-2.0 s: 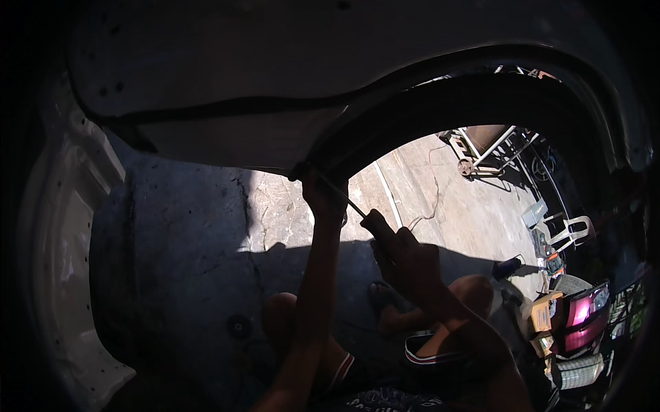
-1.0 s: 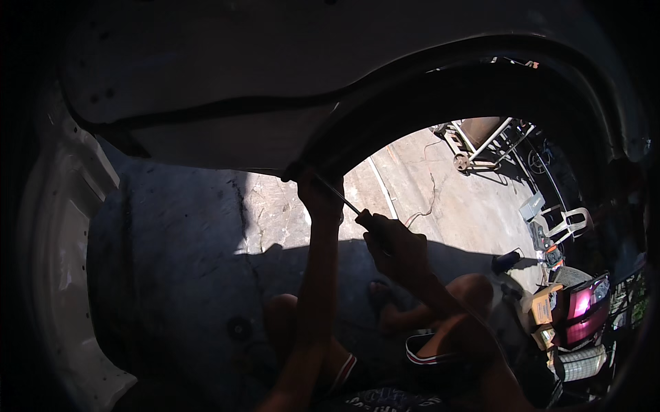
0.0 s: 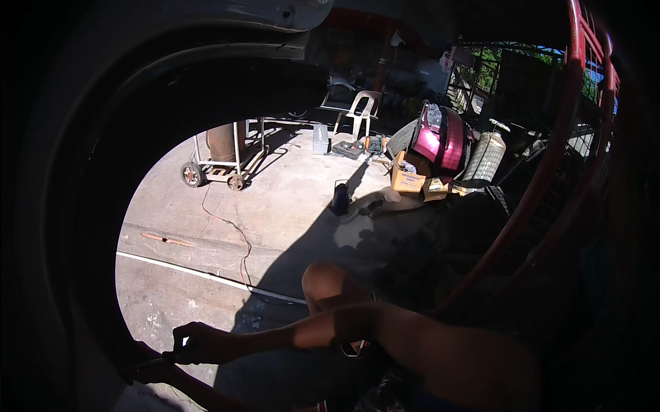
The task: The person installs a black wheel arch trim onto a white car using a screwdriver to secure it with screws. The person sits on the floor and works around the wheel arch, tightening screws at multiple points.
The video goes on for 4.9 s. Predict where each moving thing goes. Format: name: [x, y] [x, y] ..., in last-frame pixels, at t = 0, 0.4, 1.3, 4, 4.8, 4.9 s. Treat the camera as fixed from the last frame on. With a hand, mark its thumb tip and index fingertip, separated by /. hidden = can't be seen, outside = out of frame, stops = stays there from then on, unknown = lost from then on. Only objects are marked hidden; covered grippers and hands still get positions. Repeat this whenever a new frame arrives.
screwdriver with black and orange handle: [165, 358] [180, 365] outside [240, 411] hidden hidden
left hand: [122, 356]/[116, 343] [117, 365]/[109, 348] outside unknown
right hand: [177, 356]/[181, 355] [209, 365]/[203, 355] outside/[257, 408] outside outside outside

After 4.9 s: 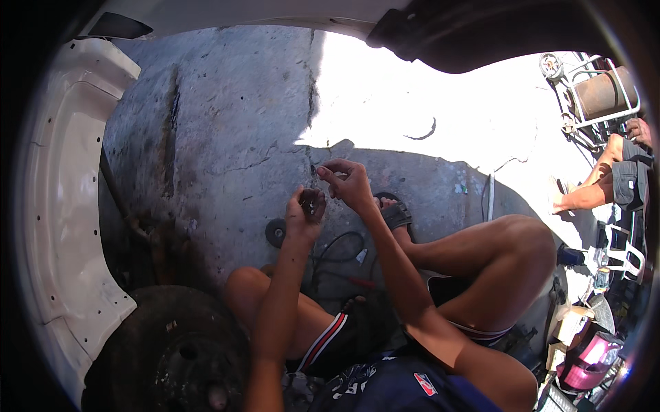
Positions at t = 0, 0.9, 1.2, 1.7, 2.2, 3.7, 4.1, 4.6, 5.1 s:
screwdriver with black and orange handle: hidden [345, 179] [355, 198] [359, 204] [352, 196] [606, 282] [611, 279] [620, 285] hidden
small silver screw: hidden hidden [339, 166] [327, 178] hidden hidden [640, 236] hidden hidden
handful of small screws: [310, 204] [308, 198] [311, 198] [318, 199] [326, 200] hidden hidden hidden hidden
left hand: [300, 187]/[309, 186] [299, 188]/[310, 174] [301, 183]/[315, 171] [320, 181]/[328, 179] [325, 180]/[331, 182] unknown
right hand: [318, 184]/[321, 178] [336, 184]/[336, 187] [343, 160]/[340, 164] [327, 171]/[328, 171] [345, 194]/[356, 188] [591, 299]/[608, 289] [596, 299]/[612, 287] [609, 309]/[618, 285] unknown

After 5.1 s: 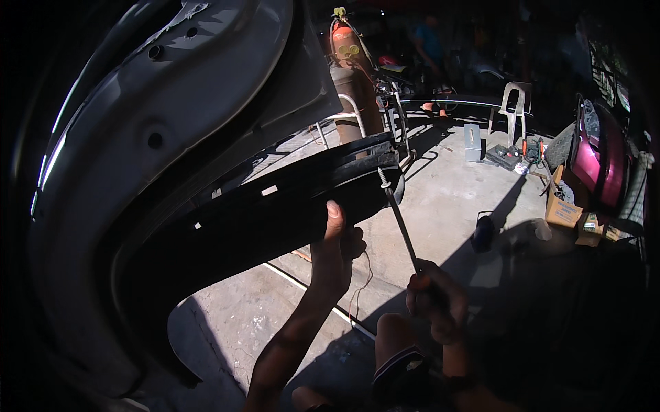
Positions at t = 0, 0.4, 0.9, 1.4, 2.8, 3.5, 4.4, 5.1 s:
screwdriver with black and orange handle: [415, 263] [385, 215] [382, 207] [400, 199] [382, 211] [345, 197] [345, 207] [354, 227]
black wheel arch trim: [242, 229] [213, 208] [212, 210] [205, 206] [198, 200] [192, 197] [116, 166] [187, 208]
small silver screw: [384, 179] [326, 133] [316, 129] hidden [328, 140] [303, 135] [319, 136] [315, 163]
left hand: [319, 204]/[344, 217] [283, 170]/[291, 165] [274, 168]/[281, 161] [328, 186]/[267, 168] [316, 157]/[263, 149] [295, 155]/[267, 139] [283, 154]/[292, 149] [293, 181]/[331, 223]
right hand: [418, 298]/[413, 268] [399, 252]/[393, 219] [396, 237]/[390, 210] [411, 242]/[403, 213] [394, 241]/[389, 213] [359, 227]/[350, 217] [361, 238]/[358, 218] [362, 254]/[362, 233]

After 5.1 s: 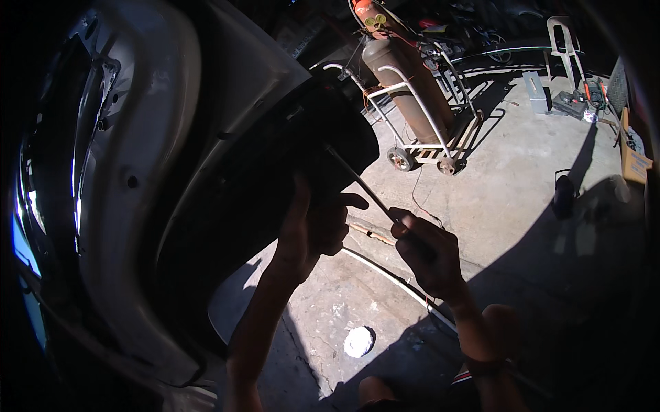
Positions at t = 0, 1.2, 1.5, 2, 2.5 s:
screwdriver with black and orange handle: [387, 211] [343, 219] [355, 209] [350, 201] [350, 190]
black wheel arch trim: [242, 211] [225, 231] [255, 205] [253, 201] [240, 200]
small silver screw: [327, 146] [261, 150] [285, 137] [288, 134] hidden
left hand: [295, 173]/[356, 210] [236, 155]/[236, 119] [247, 130]/[261, 79] [237, 147]/[245, 114] [267, 141]/[272, 113]
right hand: [401, 242]/[396, 218] [382, 244]/[377, 211] [384, 257]/[381, 212] [373, 243]/[371, 219] [368, 222]/[363, 193]

